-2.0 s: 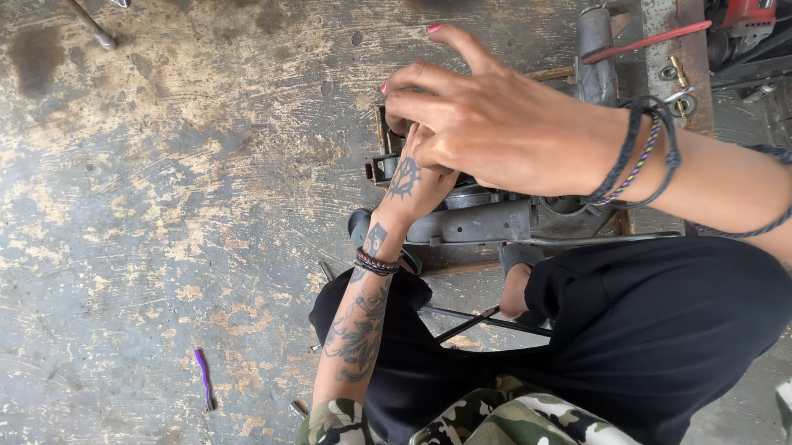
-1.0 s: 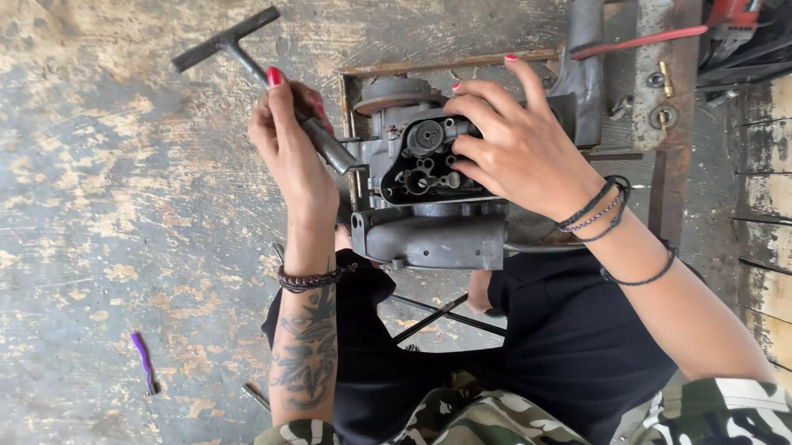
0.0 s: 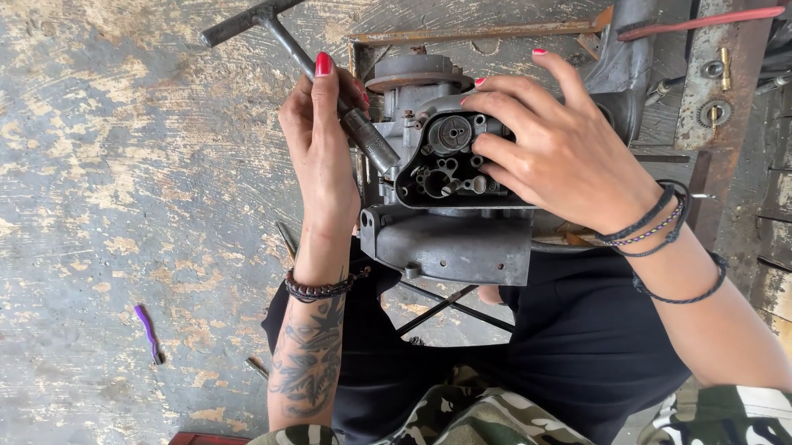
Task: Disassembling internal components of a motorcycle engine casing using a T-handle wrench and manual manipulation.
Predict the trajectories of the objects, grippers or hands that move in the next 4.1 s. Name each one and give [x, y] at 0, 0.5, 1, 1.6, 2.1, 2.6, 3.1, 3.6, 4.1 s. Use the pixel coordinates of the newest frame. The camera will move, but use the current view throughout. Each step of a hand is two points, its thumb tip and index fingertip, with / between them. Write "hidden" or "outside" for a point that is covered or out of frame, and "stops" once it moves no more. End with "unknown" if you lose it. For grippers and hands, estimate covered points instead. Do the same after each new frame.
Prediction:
T-handle socket wrench: [303, 62] [394, 60] [647, 119] outside outside outside outside [507, 123] [370, 123]
carburetor in grey metal housing: [476, 155] [483, 158] [549, 176] [523, 147] [504, 140] [508, 139] [603, 172] [531, 177] [482, 162]
left hand: [323, 68]/[359, 103] [399, 93]/[419, 127] [565, 161]/[538, 167] [494, 150]/[501, 161] [471, 155]/[472, 141] [466, 134]/[454, 158] [676, 223]/[652, 133] [499, 133]/[514, 108] [380, 119]/[397, 111]
right hand: [486, 162]/[490, 149] [491, 145]/[501, 133] [564, 141]/[544, 104] outside unknown

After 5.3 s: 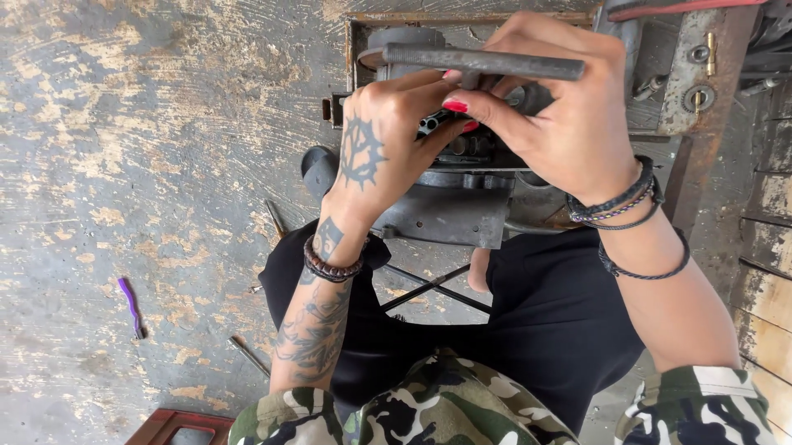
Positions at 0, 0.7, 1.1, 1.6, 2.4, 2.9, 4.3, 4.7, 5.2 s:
T-handle socket wrench: [473, 69] [446, 86] [448, 92] [415, 116] [431, 130] [442, 103] [416, 126] [416, 130] [420, 116]
left hand: [475, 117]/[466, 87] [396, 116]/[394, 34] [404, 108]/[405, 90] [401, 97]/[402, 35] [454, 128]/[449, 109] [446, 115]/[439, 102] [451, 131]/[455, 104] [453, 141]/[457, 110] [429, 154]/[433, 50]
right hand: [440, 93]/[466, 77] [423, 112]/[439, 91] [423, 126]/[433, 85] [425, 134]/[436, 114] [437, 135]/[450, 115] [435, 133]/[449, 91] [428, 123]/[457, 114] [430, 135]/[458, 106] [425, 155]/[437, 105]

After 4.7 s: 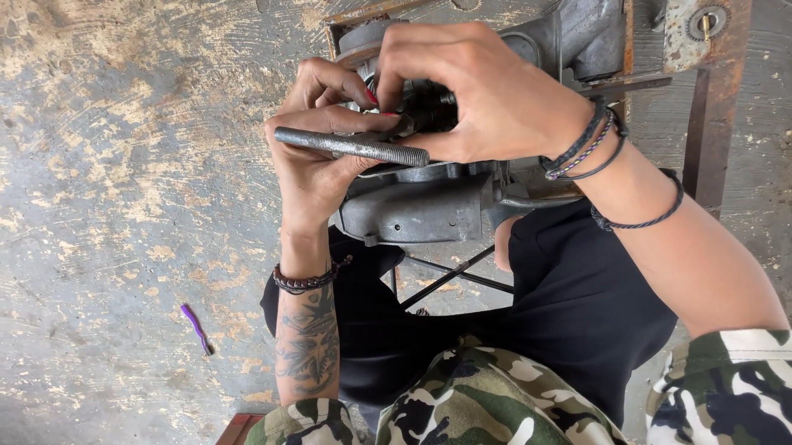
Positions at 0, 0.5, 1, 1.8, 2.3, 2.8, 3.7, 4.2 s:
T-handle socket wrench: [354, 143] [360, 126] [356, 138] [353, 148] [366, 137] [355, 147] [344, 148] [347, 154]
left hand: [382, 150]/[391, 114] [368, 166]/[351, 61] [377, 161]/[348, 52] [369, 162]/[353, 55] stops
right hand: [377, 142]/[394, 109] [381, 161]/[382, 109] [368, 148]/[377, 128] [368, 151]/[377, 132] [367, 148]/[374, 128] [364, 159]/[375, 131] [372, 142]/[334, 115] [365, 151]/[328, 110]

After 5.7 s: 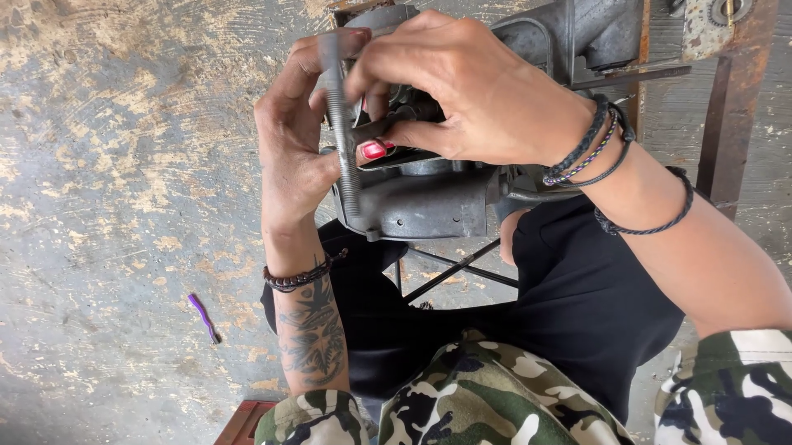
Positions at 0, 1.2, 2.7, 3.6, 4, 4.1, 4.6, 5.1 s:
T-handle socket wrench: [350, 133] [356, 112] [355, 110] [384, 108] [383, 95] [371, 102] [350, 125] [353, 129]
left hand: [377, 143]/[355, 45] [382, 125]/[360, 65] [397, 120]/[356, 127] [396, 129]/[377, 120] [398, 134]/[388, 99] [386, 129]/[392, 98] [405, 122]/[380, 94] [418, 117]/[374, 119]
right hand: [367, 134]/[351, 100] [390, 120]/[360, 89] [409, 130]/[411, 83] [417, 118]/[410, 88] [407, 112]/[407, 95] [403, 117]/[403, 96] [420, 63]/[422, 60] [424, 65]/[429, 66]

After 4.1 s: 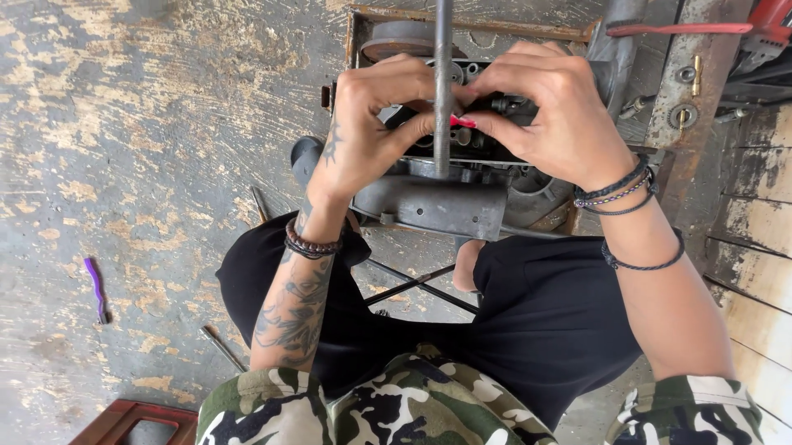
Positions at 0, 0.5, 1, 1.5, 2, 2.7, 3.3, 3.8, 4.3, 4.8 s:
T-handle socket wrench: [443, 93] [426, 105] [419, 111] [418, 123] [442, 92] [412, 107] [287, 79] [228, 76] [218, 40] [206, 36]
left hand: [464, 118]/[473, 93] [479, 118]/[462, 87] [482, 119]/[439, 109] [470, 125]/[466, 105] [460, 111]/[485, 57] [467, 98]/[429, 104] [320, 62]/[332, 83] [264, 59]/[292, 87] [254, 43]/[274, 50] [243, 41]/[267, 52]
right hand: [457, 117]/[465, 98] [499, 73]/[500, 71] [497, 77]/[499, 79] [497, 80]/[497, 82] [495, 83]/[501, 82] [494, 85]/[497, 83] [472, 108]/[468, 114] [481, 99]/[464, 111] [466, 102]/[473, 112] [483, 100]/[468, 109]

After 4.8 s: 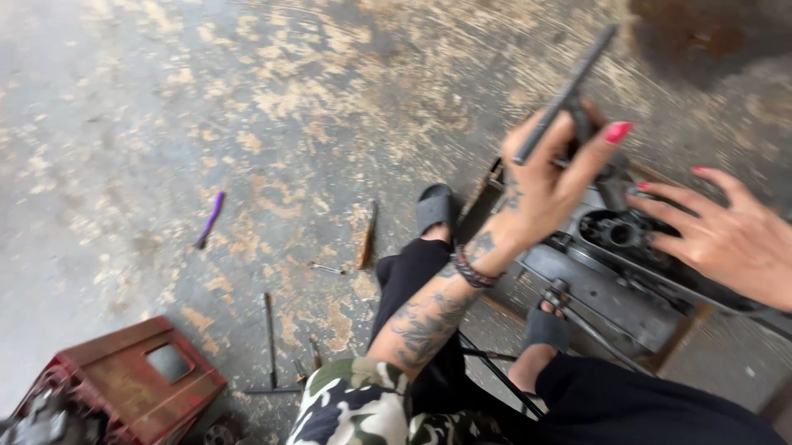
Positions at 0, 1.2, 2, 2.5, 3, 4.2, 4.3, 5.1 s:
T-handle socket wrench: [579, 117] [565, 127] [572, 134] [565, 129] [572, 127] [710, 218] [706, 226] [667, 193]
steel sleeve bolt with washer: hidden hidden hidden hidden [721, 240] [765, 273] [766, 278] [731, 230]
left hand: [619, 134]/[607, 142] [612, 127]/[593, 160] [624, 133]/[595, 162] [615, 128]/[587, 158] [620, 121]/[588, 160] [772, 279]/[778, 255] [770, 279]/[773, 259] [735, 233]/[722, 222]
right hand: [672, 234]/[652, 235] [655, 249]/[652, 248] [657, 236]/[661, 238] [661, 245]/[654, 247] [726, 252]/[738, 243] [757, 291]/outside [756, 294]/outside [685, 236]/[643, 212]

